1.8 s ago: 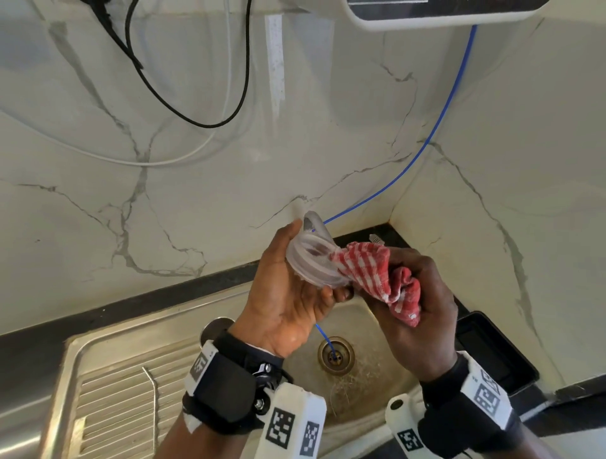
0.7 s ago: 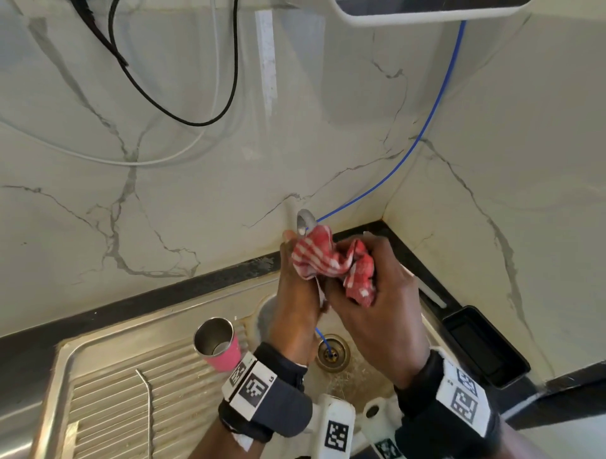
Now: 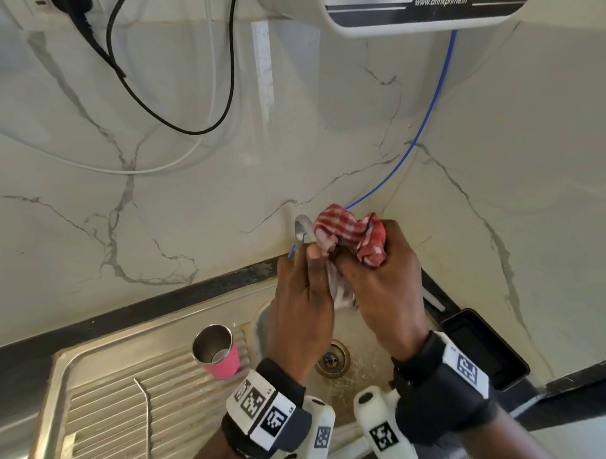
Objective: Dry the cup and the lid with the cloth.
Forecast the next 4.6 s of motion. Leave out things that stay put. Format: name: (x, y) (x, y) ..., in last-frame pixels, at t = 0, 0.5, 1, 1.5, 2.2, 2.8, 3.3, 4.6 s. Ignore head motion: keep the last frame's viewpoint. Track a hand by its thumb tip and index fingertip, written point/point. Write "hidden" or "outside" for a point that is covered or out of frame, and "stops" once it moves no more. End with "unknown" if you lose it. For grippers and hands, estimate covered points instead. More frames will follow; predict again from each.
clear plastic lid: (334, 282) (332, 281) (330, 280) (331, 287) (319, 286) (285, 285) (306, 276) (293, 263)
red and white checked cloth: (350, 235) (352, 239) (354, 244) (348, 245) (338, 249) (344, 278) (358, 265) (340, 297)
left hand: (313, 250)/(329, 260) (326, 259)/(325, 266) (323, 260)/(326, 256) (309, 256)/(321, 278) (315, 244)/(314, 293) (272, 249)/(294, 261) (290, 242)/(311, 257) (259, 236)/(294, 247)
right hand: (336, 247)/(354, 235) (340, 248)/(352, 236) (341, 254)/(352, 244) (335, 256)/(348, 246) (327, 265)/(340, 251) (334, 293)/(340, 271) (343, 278)/(355, 262) (317, 311)/(331, 290)

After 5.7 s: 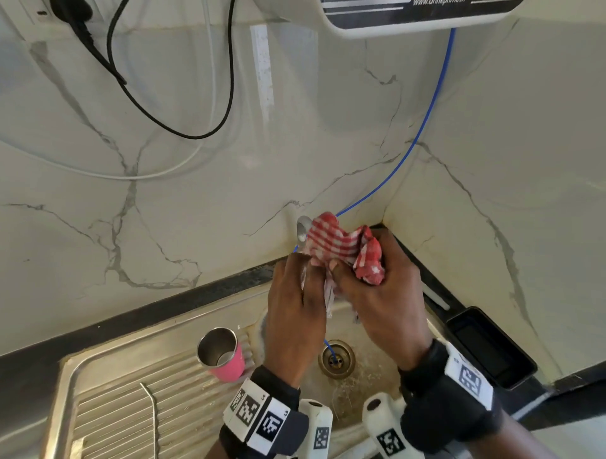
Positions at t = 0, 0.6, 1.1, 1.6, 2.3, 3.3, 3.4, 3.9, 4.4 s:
clear plastic lid: (328, 289) (322, 297) (317, 295) (298, 280) (283, 289) (246, 409) (246, 412) (233, 416) (233, 416)
red and white checked cloth: (344, 248) (342, 256) (335, 271) (342, 272) (329, 308) (347, 372) (348, 376) (351, 378) (480, 345)
left hand: (314, 261)/(324, 271) (311, 253)/(333, 267) (303, 250)/(322, 262) (281, 252)/(305, 256) (267, 271)/(287, 275) (254, 426)/(243, 396) (253, 430)/(243, 398) (290, 340)/(303, 362) (453, 337)/(443, 315)
right hand: (336, 264)/(350, 247) (333, 273)/(342, 244) (329, 283)/(339, 255) (332, 288)/(343, 263) (314, 321)/(330, 303) (360, 380)/(347, 363) (361, 382)/(348, 367) (367, 373)/(354, 357) (503, 371)/(500, 369)

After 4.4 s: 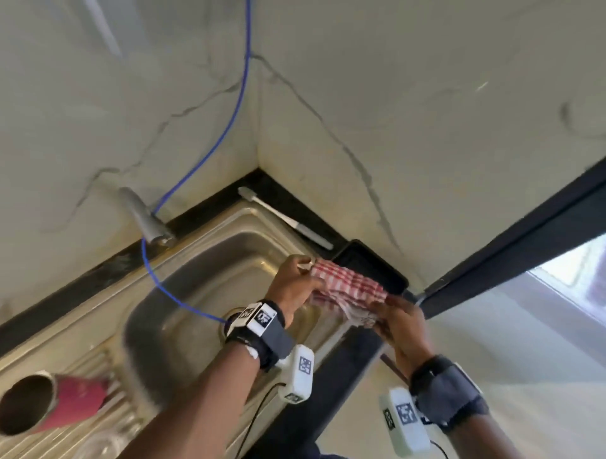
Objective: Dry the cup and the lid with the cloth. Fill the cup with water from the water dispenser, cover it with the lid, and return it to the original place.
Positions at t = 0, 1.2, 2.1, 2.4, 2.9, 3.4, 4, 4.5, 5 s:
red and white checked cloth: (347, 290) (307, 278) hidden hidden hidden hidden hidden hidden hidden
pink steel cup: (52, 402) (53, 399) hidden hidden outside outside outside outside outside
left hand: (326, 286)/(317, 264) (44, 457)/(41, 446) unknown
right hand: (373, 306)/(370, 305) (65, 435)/(69, 357) unknown

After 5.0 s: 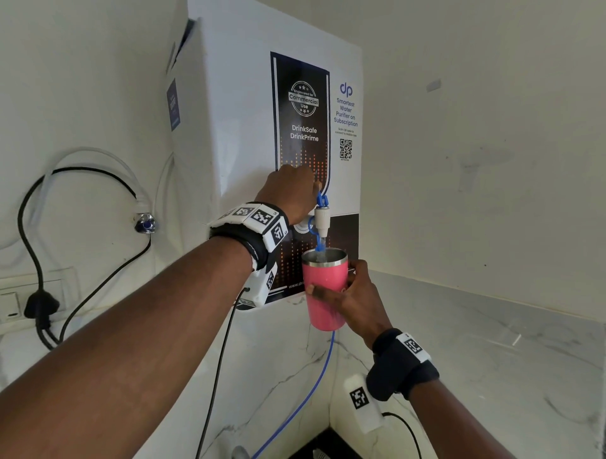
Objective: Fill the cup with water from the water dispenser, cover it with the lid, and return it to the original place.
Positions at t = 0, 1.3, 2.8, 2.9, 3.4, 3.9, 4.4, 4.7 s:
pink steel cup: (326, 288) (327, 292) (327, 298) (326, 299) (327, 313) (271, 439) outside outside
left hand: (314, 180)/(302, 191) (313, 180)/(300, 191) (309, 179)/(303, 191) (312, 181)/(308, 188) (329, 212)/(313, 195) (279, 438)/(249, 384) outside outside
right hand: (308, 288)/(337, 262) (310, 292)/(339, 265) (309, 299)/(339, 271) (310, 299)/(339, 272) (308, 315)/(338, 283) outside/(285, 397) outside outside

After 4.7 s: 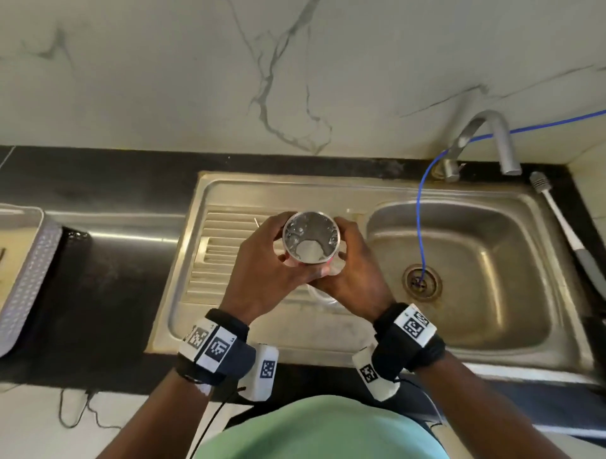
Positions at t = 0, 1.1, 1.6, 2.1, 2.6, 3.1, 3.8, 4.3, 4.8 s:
clear plastic lid: (323, 293) (321, 283) (336, 273) (277, 255) (278, 260) stops
pink steel cup: (311, 244) (278, 265) (277, 268) stops
bent metal straw: (257, 221) (257, 221) (257, 221) (257, 221) (257, 221) (257, 221) (250, 247) (234, 204) (293, 229)
left hand: (330, 269)/(302, 218) (292, 296)/(270, 243) (260, 282)/(244, 244) (262, 252)/(257, 245) (264, 254)/(261, 250) (266, 259)/(261, 255) (258, 281)/(254, 281) (247, 258)/(240, 253) (285, 296)/(269, 251)
right hand: (297, 275)/(324, 223) (301, 301)/(314, 260) (325, 283)/(334, 256) (294, 241)/(294, 232) (292, 252)/(296, 238) (292, 256)/(299, 243) (297, 249)/(299, 239) (280, 229)/(283, 220) (304, 227)/(302, 222)

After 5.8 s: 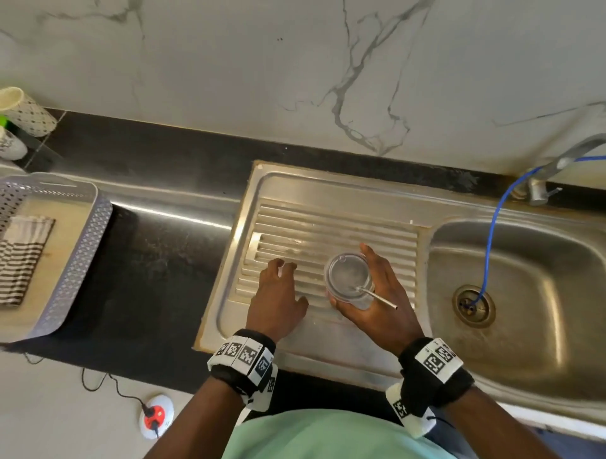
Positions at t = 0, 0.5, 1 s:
clear plastic lid: (348, 276) (251, 150) (223, 118)
pink steel cup: (348, 283) (251, 159) (228, 133)
bent metal straw: (377, 297) (275, 152) (238, 112)
left hand: (304, 297)/(294, 263) (295, 284)/(278, 238) (296, 282)/(279, 238)
right hand: (333, 301)/(361, 245) (239, 172)/(256, 120) (214, 137)/(232, 90)

